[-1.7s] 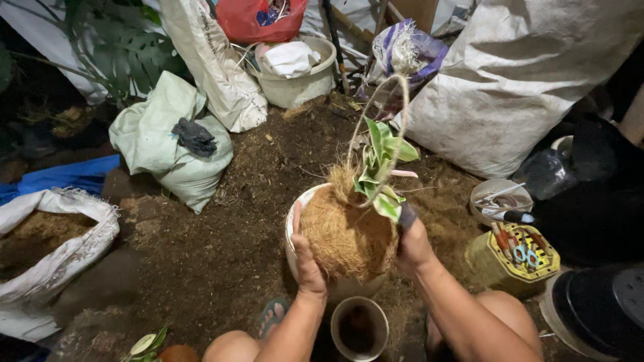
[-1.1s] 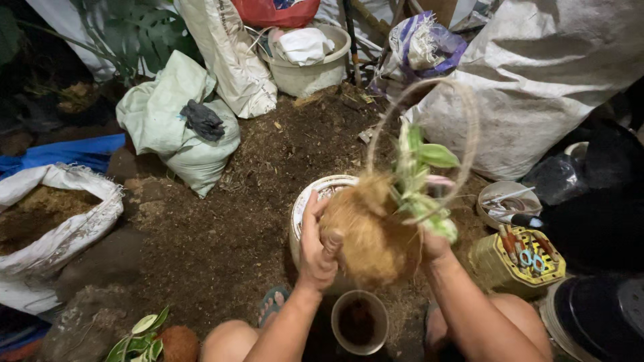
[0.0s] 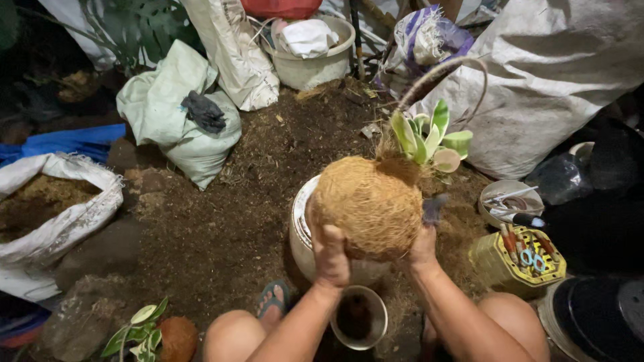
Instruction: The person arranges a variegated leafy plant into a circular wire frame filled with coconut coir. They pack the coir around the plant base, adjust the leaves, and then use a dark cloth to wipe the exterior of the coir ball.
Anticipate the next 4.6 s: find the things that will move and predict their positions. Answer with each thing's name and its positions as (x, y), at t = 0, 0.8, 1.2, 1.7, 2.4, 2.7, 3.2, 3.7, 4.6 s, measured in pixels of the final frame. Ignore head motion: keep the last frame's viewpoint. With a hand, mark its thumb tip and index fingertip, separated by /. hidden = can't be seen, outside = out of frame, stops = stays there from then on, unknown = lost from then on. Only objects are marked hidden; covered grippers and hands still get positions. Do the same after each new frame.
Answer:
coir ball with variegated plant and hoop: (368, 205) (372, 224) (361, 226) (367, 233) (368, 237) (357, 251) (375, 226) (365, 226) (365, 229)
left hand: (327, 234)/(335, 196) (334, 225)/(317, 178) (313, 194)/(337, 187) (357, 236)/(341, 195) (335, 222)/(347, 209) (332, 235)/(343, 204) (314, 203)/(314, 172) (304, 209)/(344, 198) (362, 223)/(343, 196)
right hand: (413, 200)/(396, 191) (429, 228)/(406, 192) (421, 204)/(396, 183) (409, 208)/(391, 204) (420, 201)/(375, 207) (404, 224)/(371, 207) (413, 205)/(384, 198) (407, 218)/(404, 196) (399, 204)/(369, 204)

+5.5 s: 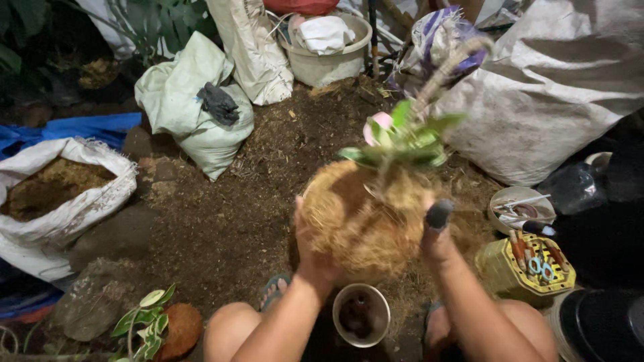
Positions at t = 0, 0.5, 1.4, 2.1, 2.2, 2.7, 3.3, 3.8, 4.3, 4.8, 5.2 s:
coir ball with variegated plant and hoop: (366, 216) (375, 221) (384, 216) (369, 200) (367, 203) (381, 203) (380, 209) (377, 211) (375, 221) (375, 228) (376, 230)
left hand: (298, 198)/(330, 186) (317, 198)/(314, 179) (352, 234)/(333, 175) (299, 212)/(341, 192) (295, 208)/(349, 189) (293, 205)/(312, 175) (389, 249)/(349, 171) (349, 225)/(332, 172) (351, 226)/(335, 179) (356, 234)/(334, 181) (335, 206)/(333, 185)
right hand: (430, 214)/(417, 176) (410, 216)/(402, 203) (427, 202)/(400, 197) (436, 210)/(413, 188) (443, 199)/(418, 180) (427, 196)/(401, 177) (434, 200)/(412, 174) (437, 179)/(409, 179) (421, 199)/(408, 174) (414, 206)/(403, 188) (415, 205)/(400, 187)

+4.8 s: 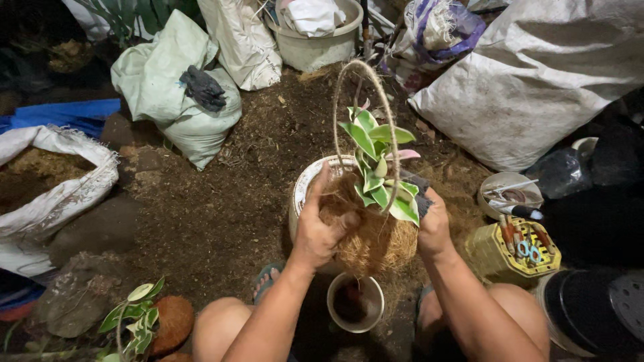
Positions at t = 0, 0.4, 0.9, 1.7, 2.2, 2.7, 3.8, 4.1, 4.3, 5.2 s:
coir ball with variegated plant and hoop: (370, 219) (372, 222) (378, 229) (351, 209) (332, 199) (335, 191) (329, 230) (337, 243) (335, 240) (326, 206)
left hand: (351, 226)/(328, 172) (329, 198)/(327, 175) (367, 240)/(357, 192) (310, 201)/(314, 188) (305, 204)/(295, 183) (307, 196)/(295, 180) (293, 203)/(297, 171) (285, 193)/(303, 180) (290, 201)/(304, 180) (271, 162)/(284, 140)

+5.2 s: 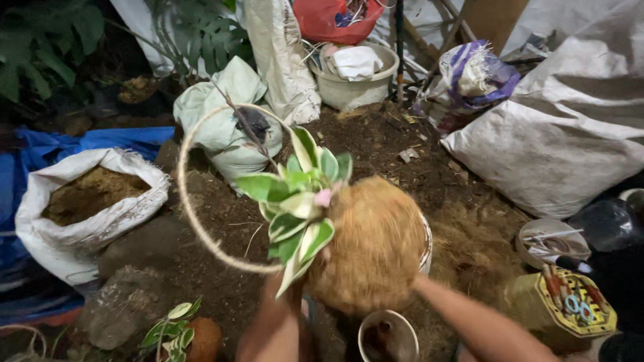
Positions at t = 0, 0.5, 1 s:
coir ball with variegated plant and hoop: (365, 241) (347, 231) (354, 222)
left hand: (318, 197)/(328, 178) (329, 228)/(327, 200) (336, 219)/(328, 199)
right hand: (389, 264)/(388, 258) (399, 231)/(383, 219) (363, 319)/(361, 307)

